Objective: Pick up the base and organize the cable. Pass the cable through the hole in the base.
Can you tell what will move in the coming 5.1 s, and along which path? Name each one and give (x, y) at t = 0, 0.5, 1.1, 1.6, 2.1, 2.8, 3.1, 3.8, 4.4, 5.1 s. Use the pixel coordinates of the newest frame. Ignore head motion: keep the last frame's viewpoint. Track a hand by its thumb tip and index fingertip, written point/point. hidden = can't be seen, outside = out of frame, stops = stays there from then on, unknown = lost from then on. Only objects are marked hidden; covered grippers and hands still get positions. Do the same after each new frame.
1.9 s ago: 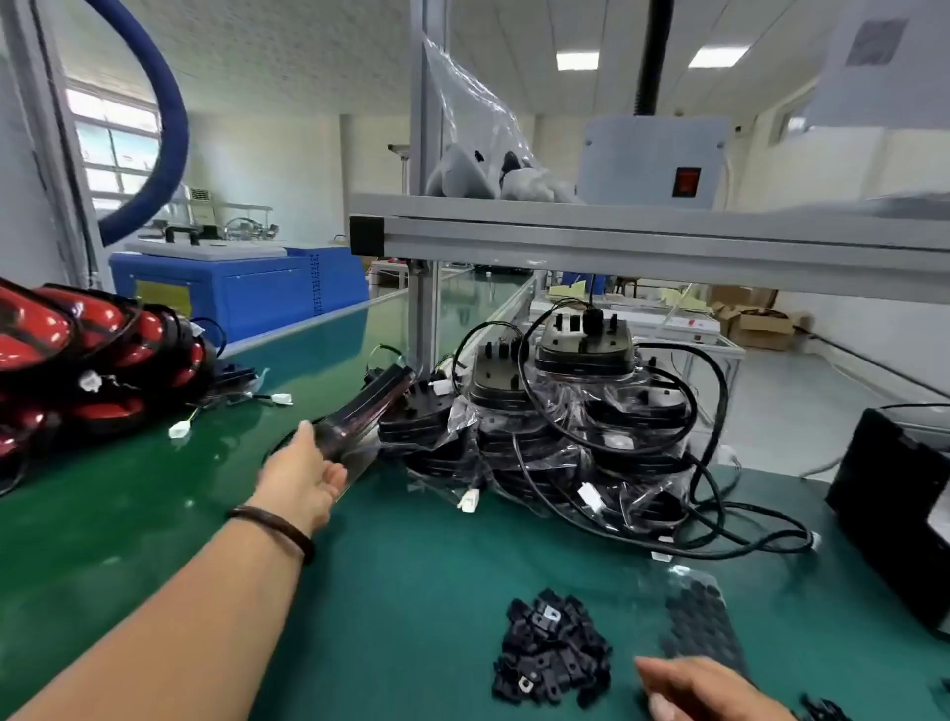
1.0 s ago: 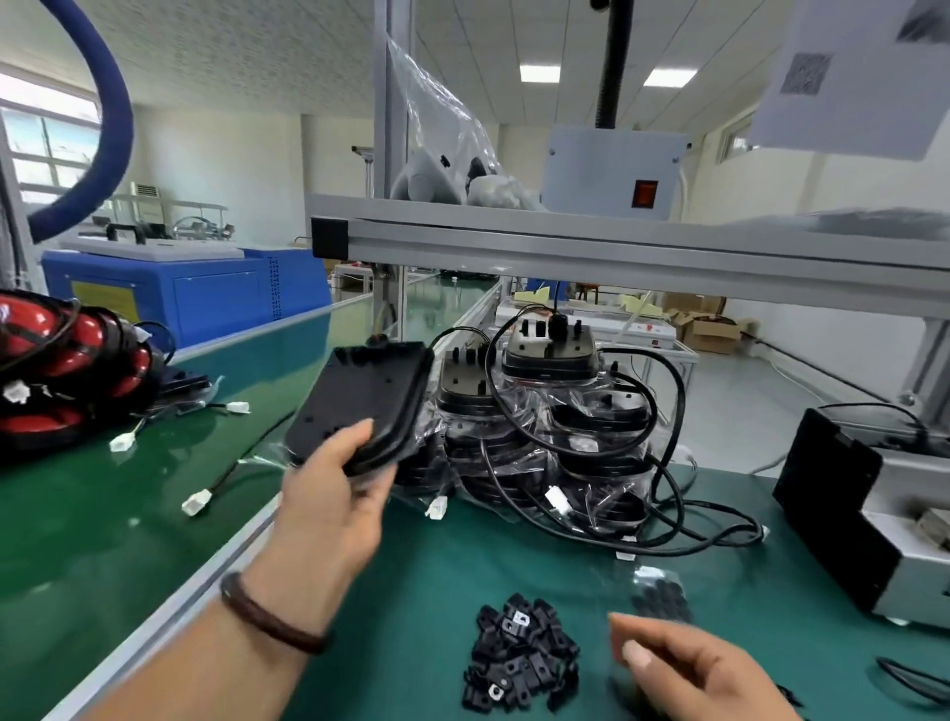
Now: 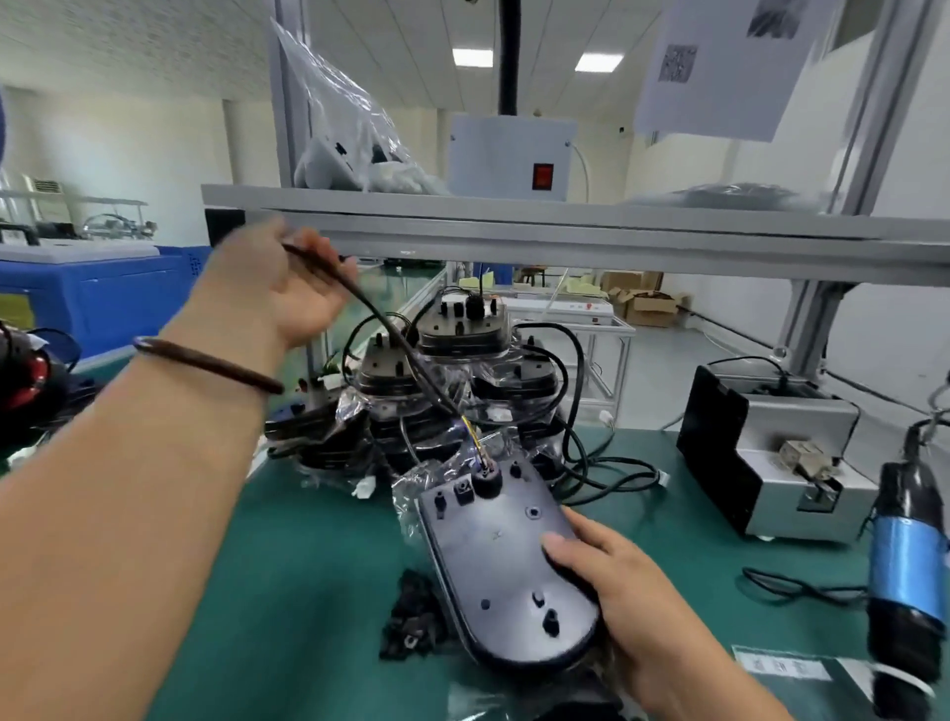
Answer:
black plastic base with cable: (508, 565) (550, 623) (563, 703) (563, 708) (568, 646) (568, 646) (568, 646) (568, 646) (604, 695) (588, 696)
left hand: (290, 232)/(308, 233) (258, 272)/(288, 304) (413, 511)/(431, 533) (384, 362)/(416, 400) (508, 343)/(512, 384) (508, 322)/(475, 357) (529, 333)/(489, 360) (520, 510)/(513, 503) (566, 585)/(546, 477) (575, 621)/(563, 547)
right hand: (535, 541)/(525, 509) (586, 597)/(551, 583) (592, 687)/(601, 632) (599, 629)/(632, 658) (635, 346)/(639, 357) (712, 327)/(707, 334) (748, 348)/(746, 354) (682, 459)/(683, 463) (532, 500)/(539, 506) (523, 526)/(539, 550)

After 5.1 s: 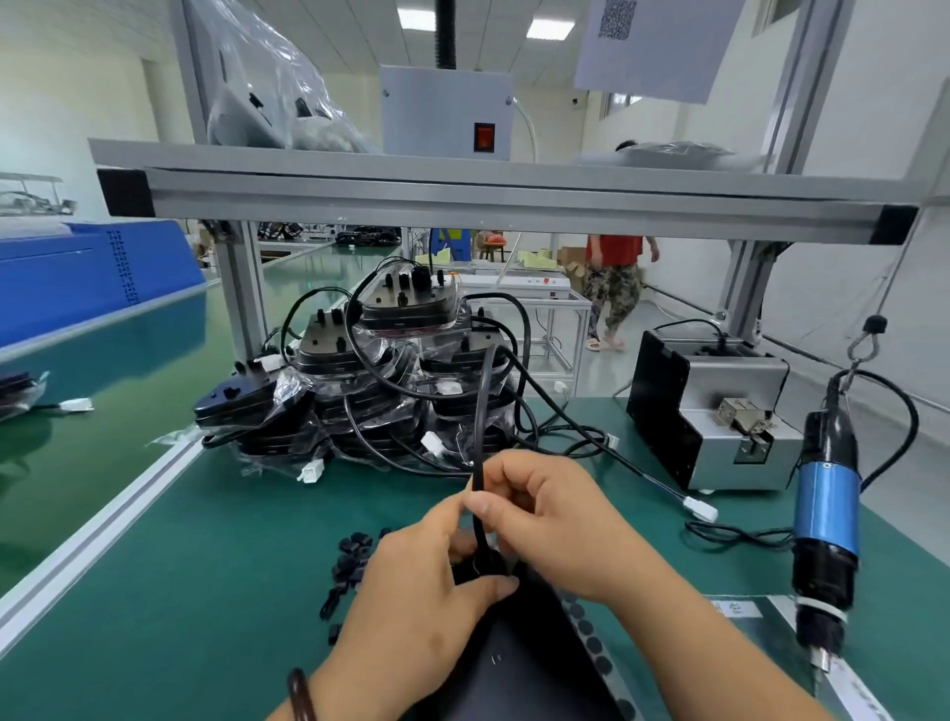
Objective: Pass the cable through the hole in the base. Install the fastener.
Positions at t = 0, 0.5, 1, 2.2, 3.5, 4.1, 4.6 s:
black plastic base with cable: (520, 657) (475, 644) (503, 653) (497, 636) (464, 646) (487, 645) (509, 705)
left hand: (522, 584)/(507, 513) (477, 604)/(478, 536) (528, 611)/(518, 514) (420, 565)/(458, 528) (442, 601)/(466, 547) (428, 558)/(440, 540) (429, 537)/(443, 544)
right hand: (468, 495)/(482, 517) (504, 574)/(479, 568) (548, 530)/(520, 500) (513, 519)/(491, 479) (375, 542)/(401, 535) (397, 495)/(396, 499) (431, 507)/(425, 499)

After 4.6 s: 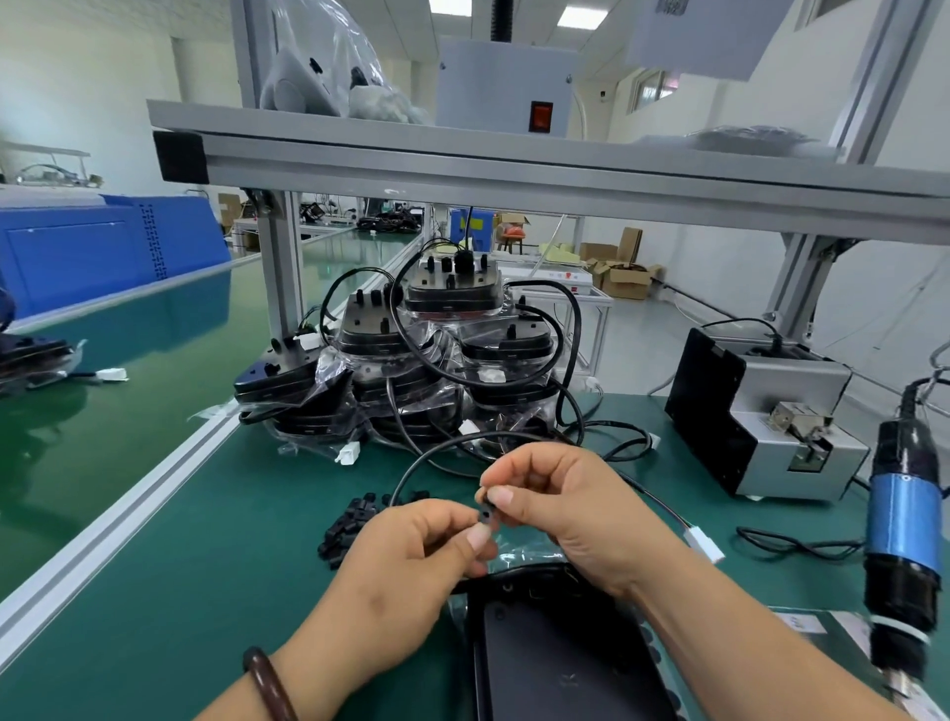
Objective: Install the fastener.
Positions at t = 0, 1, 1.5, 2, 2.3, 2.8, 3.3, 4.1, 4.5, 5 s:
small black cable clip: (487, 511) (530, 550) (534, 560) (536, 555) (533, 551) (533, 549) (535, 552) (532, 587) stops
left hand: (484, 529)/(501, 536) (524, 571)/(528, 547) (528, 573)/(527, 541) (527, 562)/(522, 560) (525, 562)/(519, 565) (522, 560)/(518, 561) (523, 565)/(533, 561) (516, 569)/(526, 551) (562, 623)/(547, 558) (550, 583)/(542, 579)
right hand: (487, 497)/(484, 489) (518, 537)/(527, 540) (520, 548)/(528, 554) (524, 542)/(538, 548) (522, 534)/(538, 542) (521, 532)/(538, 542) (522, 537)/(534, 546) (530, 560)/(528, 565) (526, 566)/(535, 573) (539, 572)/(540, 572)

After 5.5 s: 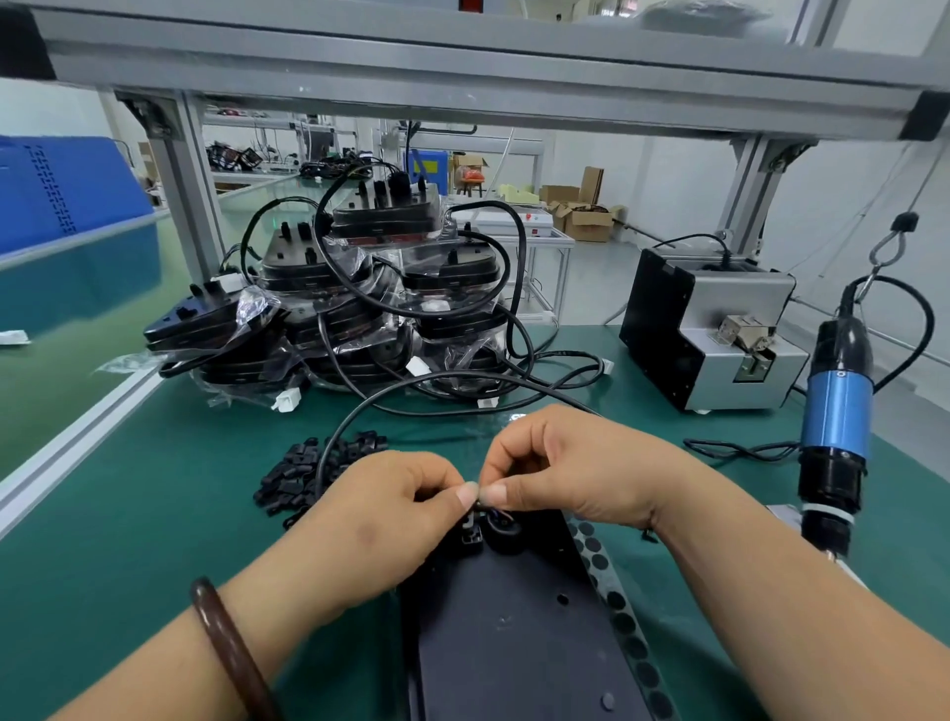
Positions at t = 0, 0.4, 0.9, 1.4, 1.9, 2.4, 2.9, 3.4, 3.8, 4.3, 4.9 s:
small black cable clip: (472, 523) (471, 527) (469, 523) (470, 524) (469, 515) (466, 511) (461, 509) (456, 509) (453, 517) (452, 526) (464, 522)
small black screw: hidden hidden hidden hidden hidden (469, 503) hidden hidden hidden (460, 522) hidden
left hand: (474, 482)/(458, 521) (480, 496)/(479, 503) (482, 568)/(496, 502) (470, 553)/(486, 489) (478, 541)/(487, 466) (472, 536)/(481, 453) (476, 525)/(482, 469) (445, 511)/(463, 473) (445, 513)/(455, 509) (444, 533)/(460, 516) (488, 543)/(483, 499)
right hand: (482, 495)/(485, 499) (604, 375)/(600, 371) (594, 462)/(592, 473) (591, 415)/(591, 433) (456, 483)/(461, 495) (462, 485)/(464, 498) (462, 491)/(463, 504) (468, 505)/(466, 508) (468, 521)/(469, 526) (474, 529)/(489, 546) (505, 529)/(473, 539)

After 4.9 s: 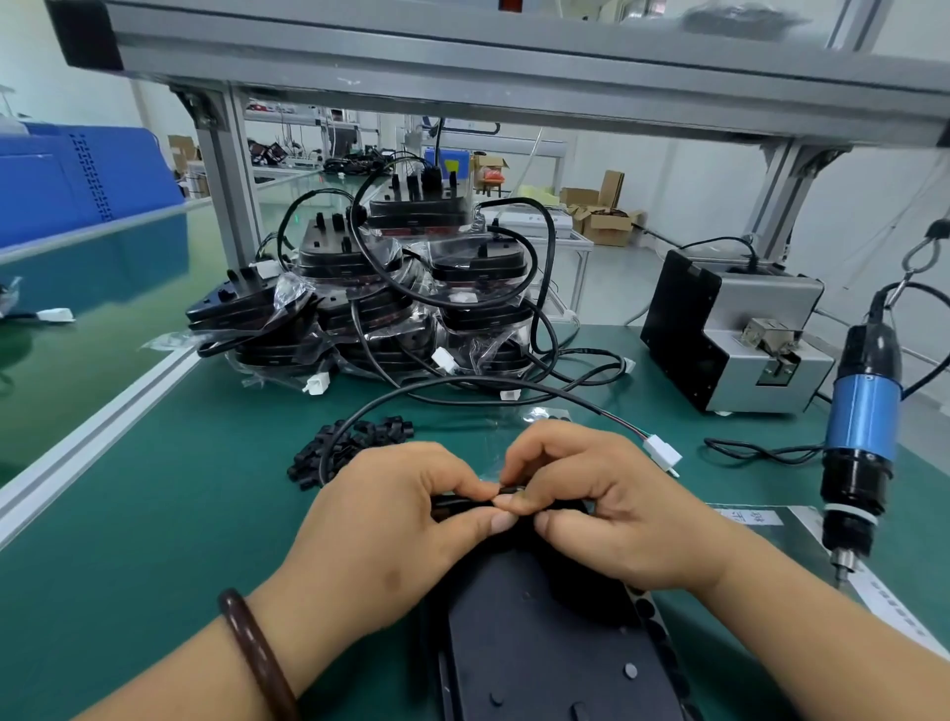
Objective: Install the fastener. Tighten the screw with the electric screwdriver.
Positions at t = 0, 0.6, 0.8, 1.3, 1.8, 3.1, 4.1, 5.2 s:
blue and black electric screwdriver: (862, 424) (862, 424) (863, 422) (864, 390) (625, 266) (535, 299) (526, 287) (525, 294)
right hand: (532, 509)/(501, 518) (874, 243)/(843, 266) (853, 335)/(857, 385) (821, 335)/(829, 367) (672, 168)/(658, 181) (536, 240)/(540, 240) (494, 230)/(471, 198) (493, 247)/(511, 238)

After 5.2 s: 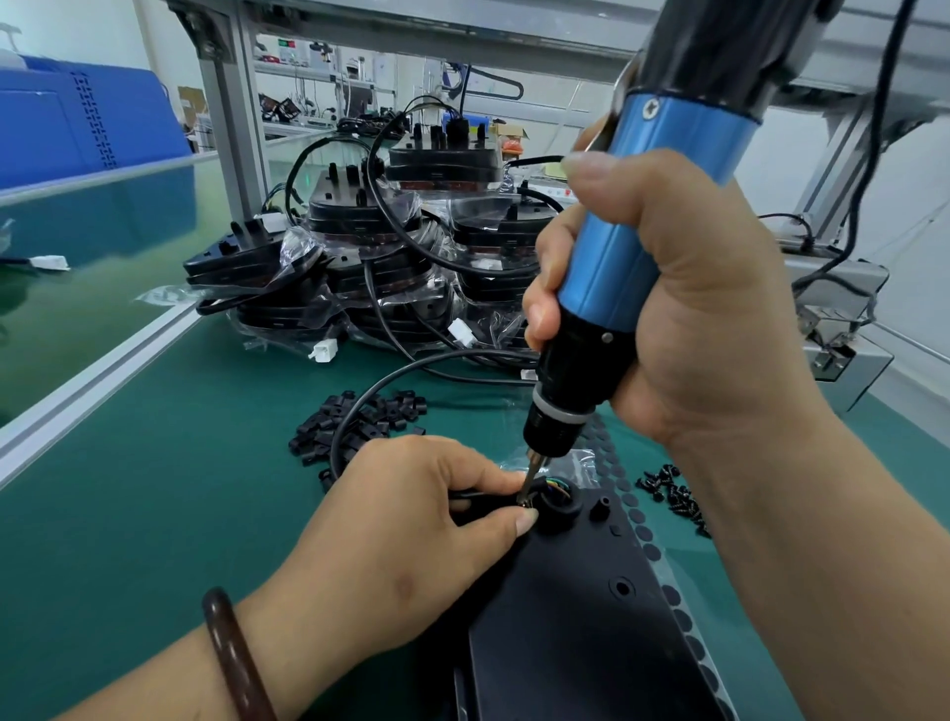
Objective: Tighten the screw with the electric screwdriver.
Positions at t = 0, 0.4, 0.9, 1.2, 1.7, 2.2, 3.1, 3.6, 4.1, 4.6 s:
blue and black electric screwdriver: (635, 230) (608, 228) (615, 230) (623, 227) (624, 223) (624, 226) (607, 232) (602, 236) hidden hidden
right hand: (556, 185)/(573, 179) (518, 195)/(542, 183) (538, 194)/(554, 193) (545, 190)/(566, 191) (549, 182)/(570, 191) (546, 185)/(564, 192) (525, 196)/(553, 191) (520, 205)/(544, 193) unknown

